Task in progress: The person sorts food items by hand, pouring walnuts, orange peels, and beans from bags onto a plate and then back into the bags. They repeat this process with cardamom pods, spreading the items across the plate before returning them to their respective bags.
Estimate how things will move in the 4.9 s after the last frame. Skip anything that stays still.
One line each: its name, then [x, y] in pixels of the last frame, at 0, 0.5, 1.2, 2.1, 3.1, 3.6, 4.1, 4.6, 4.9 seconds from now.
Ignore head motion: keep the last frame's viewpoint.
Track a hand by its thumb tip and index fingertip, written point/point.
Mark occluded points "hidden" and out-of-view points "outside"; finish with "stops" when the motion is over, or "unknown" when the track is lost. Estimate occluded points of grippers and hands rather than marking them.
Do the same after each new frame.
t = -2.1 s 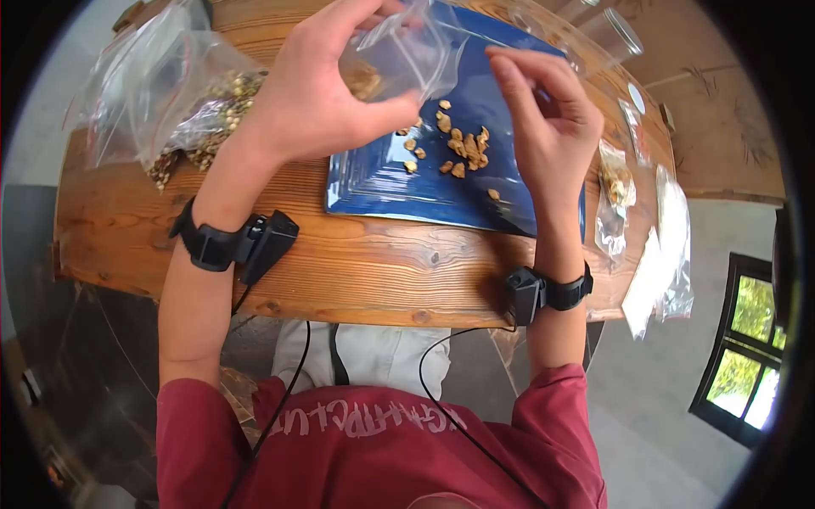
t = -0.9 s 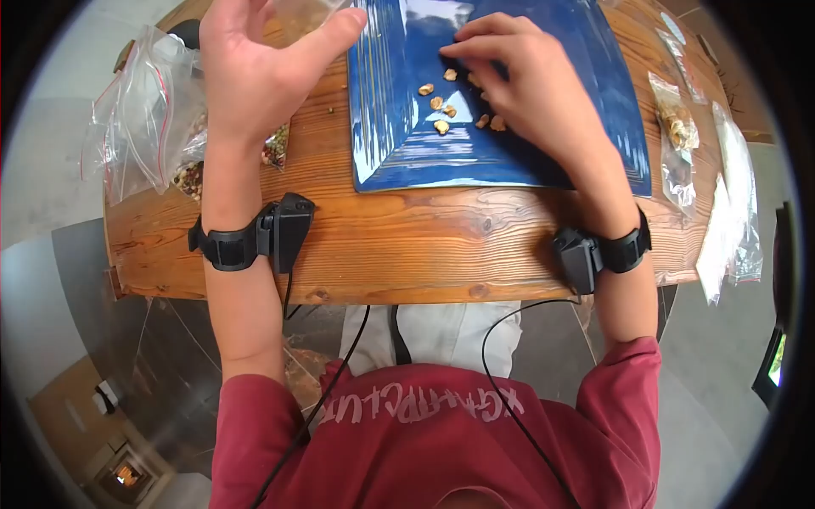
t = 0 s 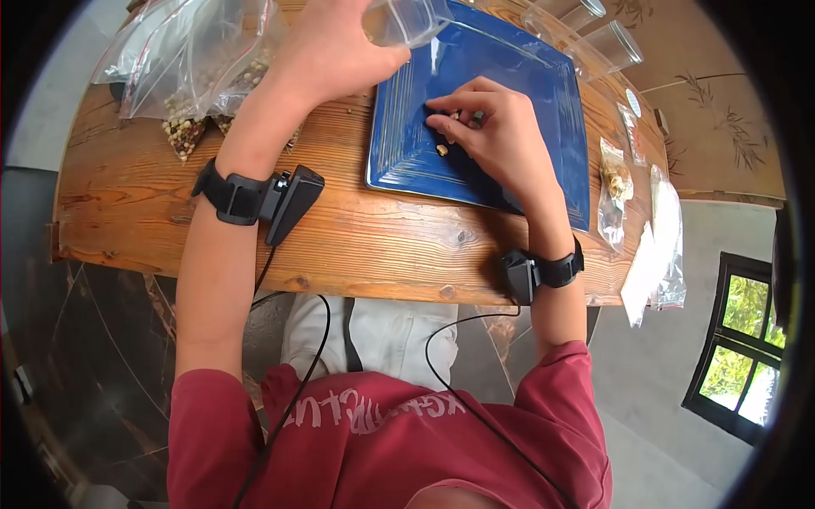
small clear zip bag for walnuts: [407, 20] [439, 63] [456, 71] [443, 63] [445, 77] [437, 62] [444, 75] stops
left hand: [422, 28]/outside [435, 75]/[457, 22] [456, 94]/[485, 37] [442, 83]/[468, 26] [443, 96]/[469, 42] [440, 80]/[464, 21] [447, 97]/[462, 41] [441, 91]/[459, 36] [450, 100]/[468, 40]
right hand: [436, 118]/[434, 101] [480, 74]/[487, 61] [503, 92]/[507, 81] [471, 104]/[473, 93] [494, 104]/[494, 90] [478, 127]/[482, 111] [485, 120]/[484, 113] [512, 110]/[517, 97] [495, 130]/[501, 122]

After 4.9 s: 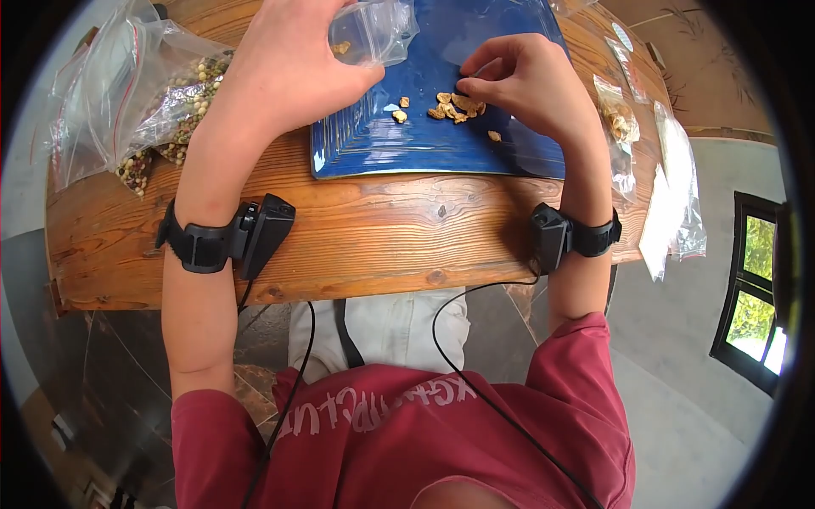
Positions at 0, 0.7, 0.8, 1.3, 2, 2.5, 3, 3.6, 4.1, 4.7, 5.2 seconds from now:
small clear zip bag for walnuts: [373, 33] [370, 26] [371, 30] [381, 39] [375, 32] [378, 41] [370, 32] [374, 36] [381, 43] [386, 49] [373, 26]
walnut piece: hidden hidden hidden [466, 113] [466, 113] [466, 113] [466, 113] [466, 113] [466, 113] [460, 91] hidden
walnut piece: hidden [454, 100] [452, 90] [437, 35] hidden hidden hidden hidden hidden hidden hidden
left hand: [382, 58]/outside [382, 37]/outside [385, 43]/outside [398, 61]/outside [388, 44]/outside [391, 66]/outside [381, 50]/outside [384, 57]/outside [390, 72]/outside [396, 76]/[401, 3] [384, 48]/outside
right hand: [461, 82]/[468, 71] [455, 85]/[450, 64] [448, 106]/[442, 85] [452, 37]/[452, 30] [443, 97]/[436, 87] [438, 40]/[439, 21] [418, 88]/[411, 76] [465, 81]/[469, 73] [467, 32]/[474, 21] [471, 89]/[468, 79] [417, 116]/[416, 97]

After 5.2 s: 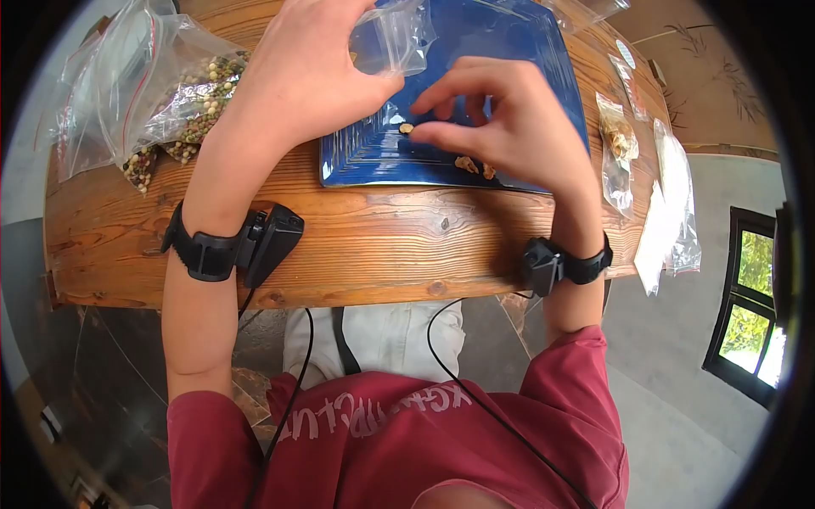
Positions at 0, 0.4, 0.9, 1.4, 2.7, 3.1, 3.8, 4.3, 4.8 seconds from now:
small clear zip bag for walnuts: [390, 38] [401, 53] [403, 55] [419, 74] [405, 49] [410, 54] outside outside outside
walnut piece: [406, 127] [445, 54] hidden hidden hidden hidden hidden hidden hidden
walnut piece: [503, 151] [503, 151] [504, 153] [470, 74] hidden hidden hidden hidden hidden
walnut piece: [489, 171] [489, 171] [489, 171] [489, 171] [490, 171] [487, 142] hidden hidden hidden
left hand: [399, 60]/outside [414, 81]/[427, 4] [422, 78]/[423, 7] [434, 105]/[454, 27] [436, 77]/outside [426, 80]/[436, 7] outside unknown
right hand: [427, 130]/[426, 111] [457, 66]/[459, 54] [512, 157]/[511, 141] [480, 92]/[489, 73] [492, 180]/[489, 148] [489, 146]/[489, 134] [346, 68]/[344, 49] [309, 96]/[312, 83] [170, 94]/[183, 68]

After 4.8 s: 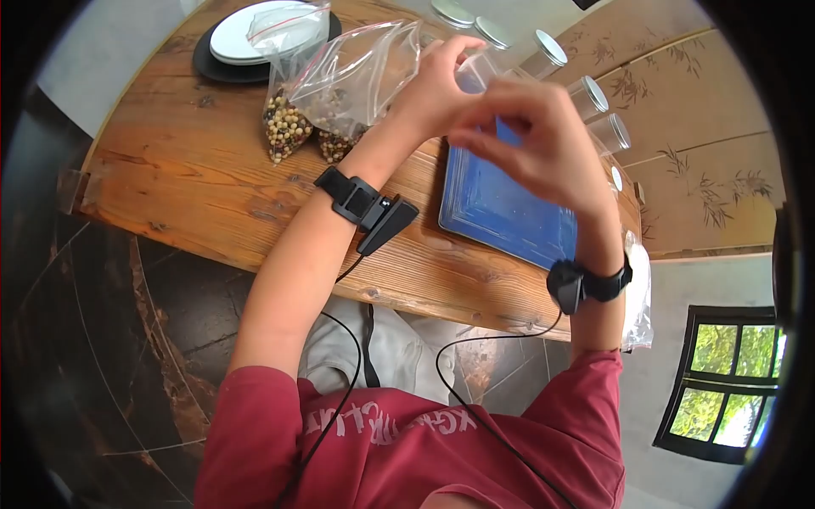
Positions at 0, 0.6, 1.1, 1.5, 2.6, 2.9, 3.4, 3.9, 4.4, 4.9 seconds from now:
small clear zip bag for walnuts: [478, 71] [475, 69] [512, 170] [526, 194] [527, 212] [547, 214] [640, 208] [598, 195] [618, 192] [634, 191]
left hand: [496, 101]/[479, 50] [490, 77]/[479, 36] [538, 124]/[537, 141] [541, 163]/[539, 161] [543, 153]/[535, 160] [563, 158]/[548, 158] [542, 145]/[537, 145] [520, 142]/[520, 148] [522, 141]/[522, 148] [518, 127]/[520, 132]
right hand: [465, 140]/[470, 131] [553, 107]/[549, 98] [547, 172]/[546, 148] [559, 179]/[549, 178] [568, 188]/[554, 187] [592, 197]/[577, 197] [648, 216]/[641, 218] [613, 197]/[612, 198] [600, 188]/[643, 205] [617, 202]/[628, 214]

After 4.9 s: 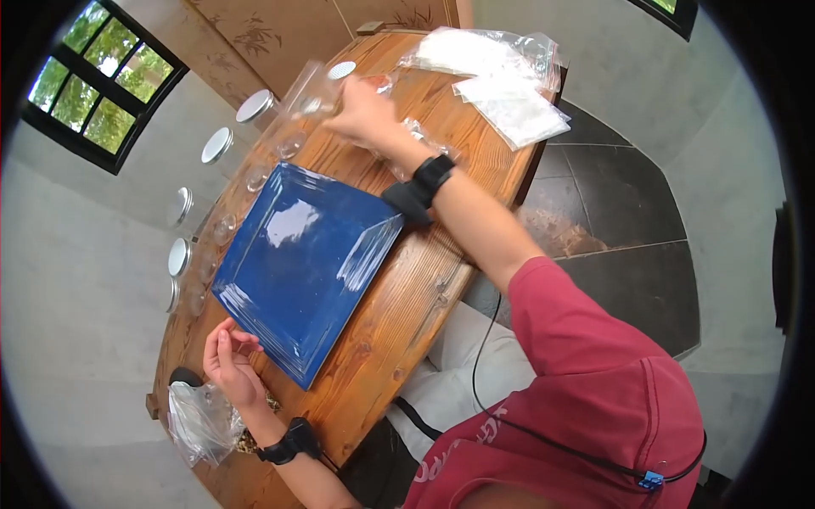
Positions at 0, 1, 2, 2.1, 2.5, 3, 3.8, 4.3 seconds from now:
small clear zip bag of orange peels: hidden [288, 180] [274, 295] [272, 298] [271, 294] [273, 293] [278, 294] [279, 296]
left hand: [219, 332]/[227, 318] [228, 325]/[230, 311] [258, 318]/[264, 316] [259, 319]/[266, 319] [249, 319]/[258, 320] [257, 321]/[267, 316] [269, 324]/[268, 316] [267, 320]/[270, 316]
right hand: [326, 122]/[347, 95] [274, 206]/[276, 192] [253, 310]/[262, 311] [253, 317]/[263, 318] [259, 306]/[267, 304] [263, 319]/[272, 314] [274, 321]/[277, 315] [273, 319]/[281, 318]

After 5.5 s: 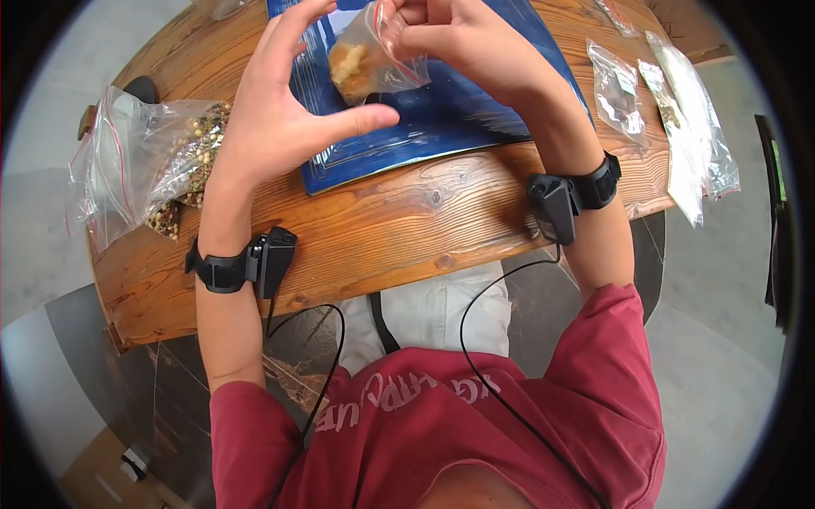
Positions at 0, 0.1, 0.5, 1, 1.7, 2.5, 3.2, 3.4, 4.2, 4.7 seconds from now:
small clear zip bag of orange peels: [372, 57] [363, 52] [371, 40] [380, 64] [401, 40] [401, 16] [363, 47] [368, 47] [374, 15] [364, 9]
left hand: [410, 63]/outside [389, 93]/outside [341, 71]/[330, 8] [366, 66]/[348, 6] [330, 54]/[330, 39] [325, 42]/[311, 6] [342, 53]/[346, 34] [336, 43]/[341, 25] [324, 32]/[326, 17] [329, 37]/[321, 15]
right hand: [388, 44]/[379, 25] [397, 39]/[385, 18] [431, 60]/[407, 18] [375, 75]/[367, 25] [385, 7]/[373, 15] outside [387, 32]/[385, 9] [403, 31]/[402, 28] [410, 5]/[412, 8] [401, 5]/[395, 1]

